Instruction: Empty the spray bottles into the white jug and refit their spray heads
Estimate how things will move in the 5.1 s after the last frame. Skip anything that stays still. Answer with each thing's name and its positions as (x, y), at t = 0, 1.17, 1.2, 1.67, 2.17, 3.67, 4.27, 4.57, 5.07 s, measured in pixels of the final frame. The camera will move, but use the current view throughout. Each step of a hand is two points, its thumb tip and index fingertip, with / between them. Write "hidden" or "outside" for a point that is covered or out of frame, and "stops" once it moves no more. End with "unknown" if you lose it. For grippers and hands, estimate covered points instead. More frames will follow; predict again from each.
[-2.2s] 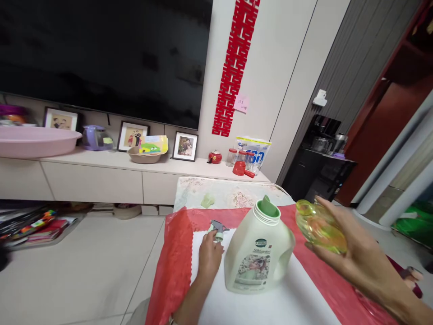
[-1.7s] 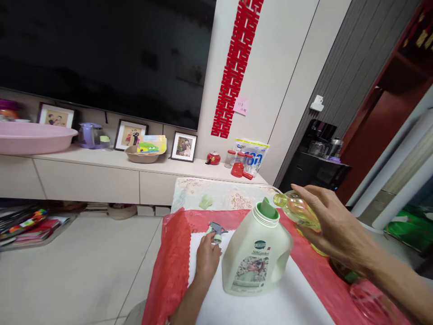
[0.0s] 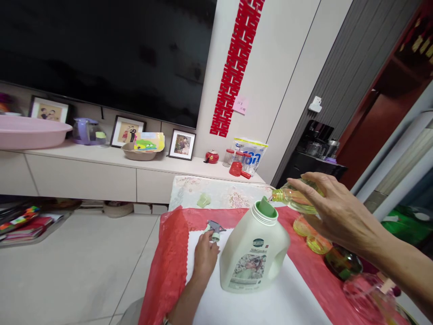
yellow translucent spray bottle: (298, 198) (291, 195) (292, 195) (291, 192) (291, 191) outside outside stops
grey spray head with green collar: (215, 230) (213, 224) (213, 224) (209, 225) (208, 224) (185, 229) (202, 278) (208, 284) (213, 287)
left hand: (212, 243)/(215, 232) (217, 236)/(213, 228) (217, 235)/(213, 227) (211, 226)/(210, 230) (208, 228)/(209, 227) (185, 231)/(187, 228) (207, 289)/(206, 273) (217, 299)/(218, 281) (219, 300)/(224, 289)
right hand: (312, 203)/(291, 182) (306, 198)/(284, 184) (306, 197)/(284, 184) (306, 194)/(281, 183) (303, 193)/(279, 184) outside/(276, 299) outside/(252, 305) outside/(256, 306) outside/(258, 313)

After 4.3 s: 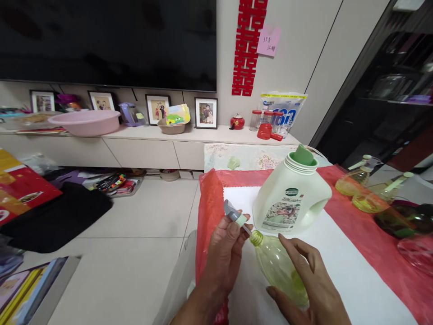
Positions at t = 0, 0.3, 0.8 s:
grey spray head with green collar: (235, 215) (241, 220) (245, 222)
left hand: (240, 222)/(239, 213) (249, 229)/(249, 219) (251, 230)/(255, 224)

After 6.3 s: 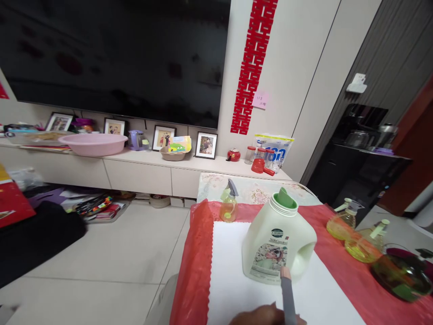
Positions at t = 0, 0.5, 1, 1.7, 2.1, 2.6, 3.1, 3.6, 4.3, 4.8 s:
pink translucent spray bottle: hidden hidden (358, 279) (321, 200) (317, 196) (318, 191) (316, 185) (313, 182) (315, 174) (341, 214)
grey spray head with pink collar: hidden hidden (225, 242) (233, 254) (233, 254) (233, 254) (232, 253) (232, 253) (232, 253) (227, 252)

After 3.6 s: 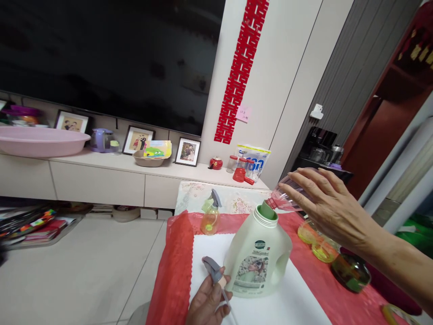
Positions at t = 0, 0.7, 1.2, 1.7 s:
pink translucent spray bottle: (291, 196) (293, 190) (312, 224) outside
grey spray head with pink collar: (214, 271) (214, 271) (210, 270) (189, 262)
left hand: (218, 282)/(221, 269) (219, 283)/(218, 263) (217, 277)/(217, 267) (196, 266)/(195, 259)
right hand: (304, 200)/(282, 186) (296, 202)/(275, 190) (306, 232)/(310, 201) outside

